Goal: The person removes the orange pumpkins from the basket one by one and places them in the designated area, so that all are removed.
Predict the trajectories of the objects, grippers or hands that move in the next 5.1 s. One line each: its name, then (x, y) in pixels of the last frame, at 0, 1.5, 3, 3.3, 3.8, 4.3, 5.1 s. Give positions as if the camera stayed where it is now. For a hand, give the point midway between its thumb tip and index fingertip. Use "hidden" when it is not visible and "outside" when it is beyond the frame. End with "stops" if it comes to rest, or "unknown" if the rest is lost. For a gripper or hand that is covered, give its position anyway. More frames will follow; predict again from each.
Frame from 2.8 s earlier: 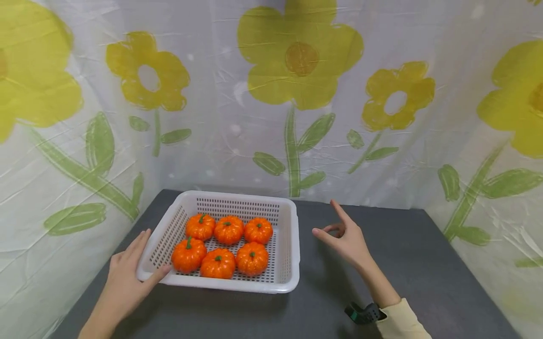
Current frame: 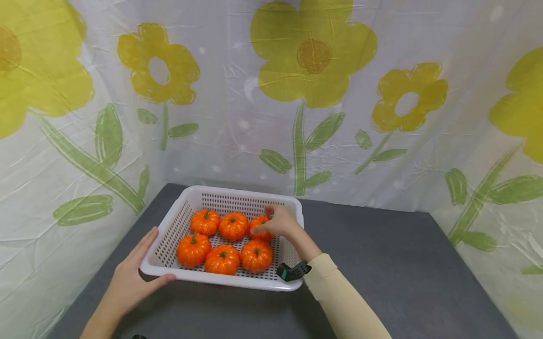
small orange pumpkin: (260, 228) (260, 229) (296, 205) (315, 205) (329, 214) (331, 217) (329, 220)
right hand: (254, 220) (258, 229) (293, 203) (312, 203) (326, 211) (328, 215) (326, 219)

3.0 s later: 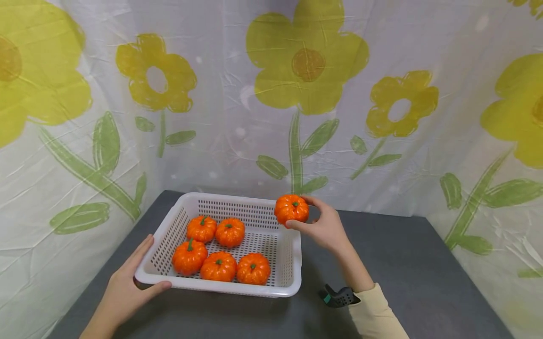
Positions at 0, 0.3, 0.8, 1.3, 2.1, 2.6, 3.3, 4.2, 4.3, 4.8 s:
small orange pumpkin: (291, 210) (311, 209) (325, 218) (327, 222) (325, 225) stops
right hand: (289, 208) (309, 208) (323, 216) (325, 220) (323, 224) (324, 224) (328, 219) (315, 193) (311, 190) (289, 179)

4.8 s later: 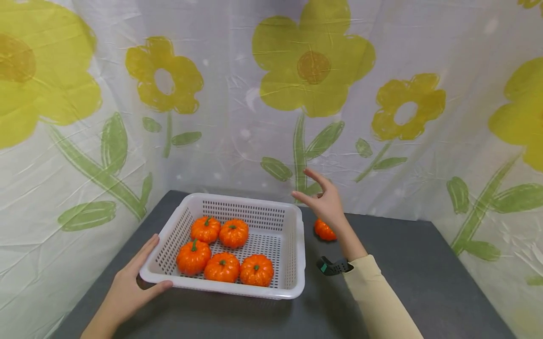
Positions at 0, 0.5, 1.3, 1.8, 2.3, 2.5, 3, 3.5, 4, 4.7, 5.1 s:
small orange pumpkin: (256, 270) (256, 270) (256, 270) (256, 270) (256, 270) (255, 271) (256, 272) (254, 266) (254, 255) (264, 233) (271, 227)
right hand: (293, 181) (259, 184) (244, 254) (254, 263) (255, 263) (254, 263) (255, 263) (254, 257) (254, 249) (266, 229) (273, 226)

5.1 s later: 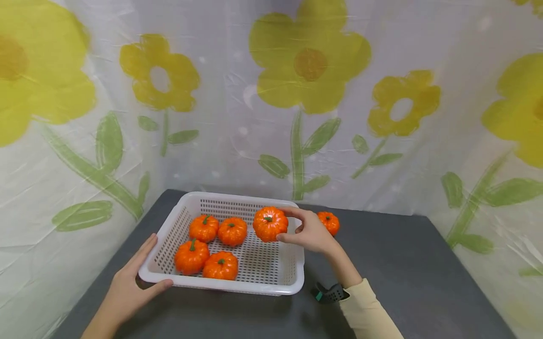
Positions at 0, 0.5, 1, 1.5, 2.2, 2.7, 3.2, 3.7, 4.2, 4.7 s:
small orange pumpkin: (270, 224) (283, 223) (308, 221) (337, 210) (360, 212) (358, 221) (353, 227) stops
right hand: (272, 223) (284, 223) (309, 223) (337, 213) (360, 215) (358, 224) (354, 229) stops

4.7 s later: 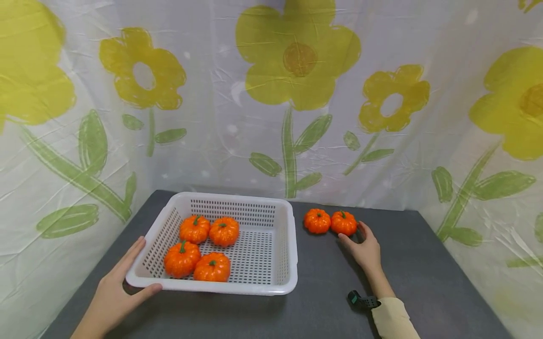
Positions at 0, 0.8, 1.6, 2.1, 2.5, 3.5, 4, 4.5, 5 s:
right hand: (345, 227) (339, 211) (299, 189) (274, 178) (250, 174) (226, 184) (218, 202) (223, 215) (226, 224)

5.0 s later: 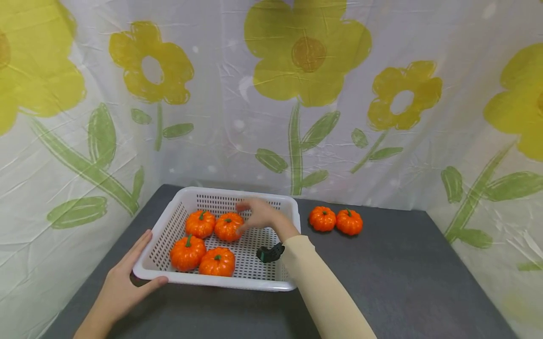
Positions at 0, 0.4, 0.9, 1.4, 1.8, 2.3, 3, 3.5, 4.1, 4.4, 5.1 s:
small orange pumpkin: (229, 228) (229, 228) (228, 229) (228, 226) (228, 223) (229, 208) (236, 202) (251, 202) (270, 202) (281, 204) (312, 214)
right hand: (231, 219) (231, 224) (231, 226) (230, 222) (230, 219) (230, 205) (238, 201) (253, 203) (273, 202) (283, 205) (313, 217)

